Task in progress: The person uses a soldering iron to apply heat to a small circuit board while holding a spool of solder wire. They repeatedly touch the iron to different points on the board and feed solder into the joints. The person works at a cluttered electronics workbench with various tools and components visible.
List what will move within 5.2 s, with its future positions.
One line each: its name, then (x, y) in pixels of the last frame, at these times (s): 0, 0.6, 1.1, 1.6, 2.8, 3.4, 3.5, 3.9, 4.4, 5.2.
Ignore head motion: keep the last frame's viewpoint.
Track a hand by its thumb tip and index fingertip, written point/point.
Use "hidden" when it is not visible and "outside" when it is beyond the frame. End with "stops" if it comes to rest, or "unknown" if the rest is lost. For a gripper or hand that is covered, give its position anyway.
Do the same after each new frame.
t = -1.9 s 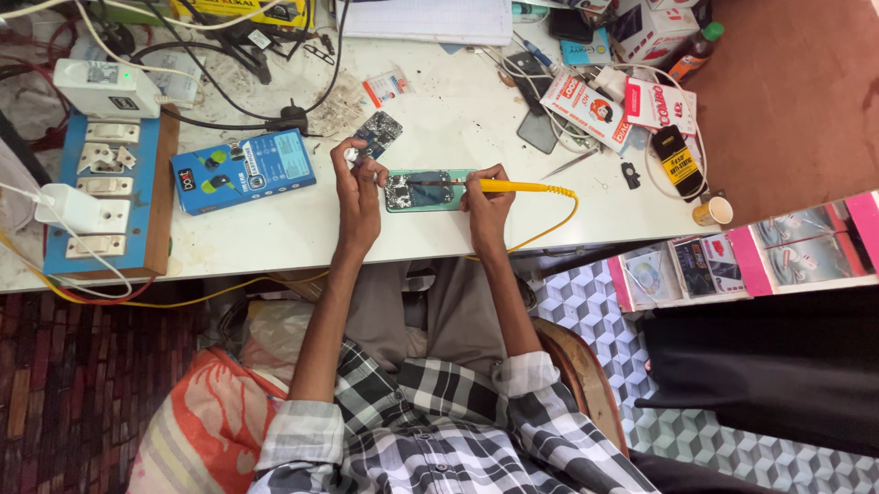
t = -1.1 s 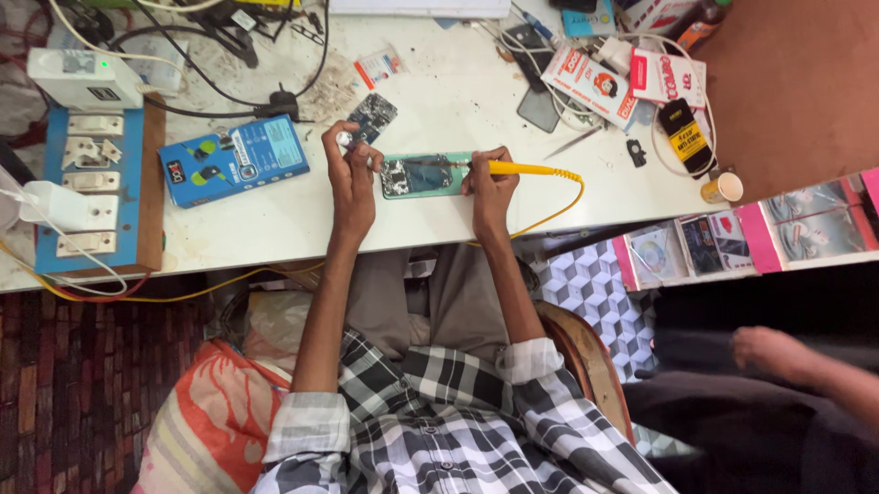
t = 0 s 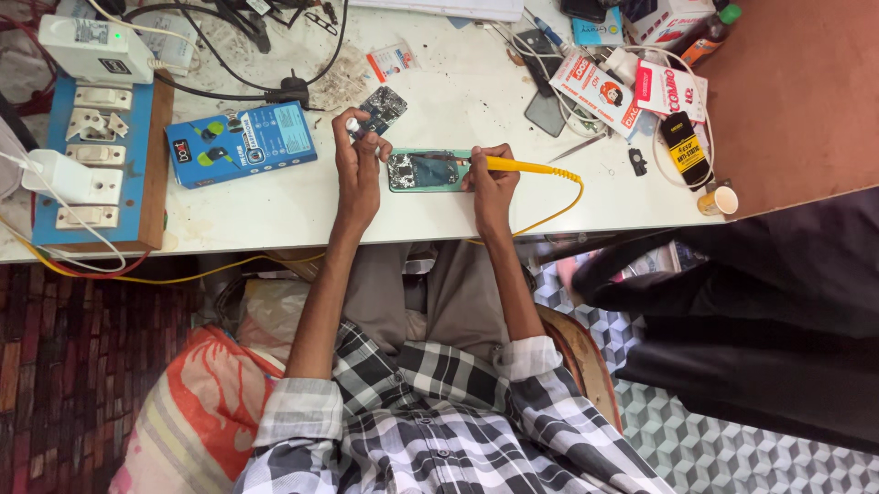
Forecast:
small white solder wire spool: (354, 128) (355, 130) (353, 128) (354, 129) (354, 131) (341, 131) (336, 128) (348, 121) (355, 123) (361, 123)
left hand: (370, 130)/(369, 117) (370, 132)/(369, 119) (370, 130)/(367, 119) (369, 131)/(368, 119) (368, 133)/(369, 123) (355, 133)/(357, 122) (348, 128)/(350, 118) (358, 119)/(361, 107) (368, 124)/(367, 110) (374, 126)/(373, 112)

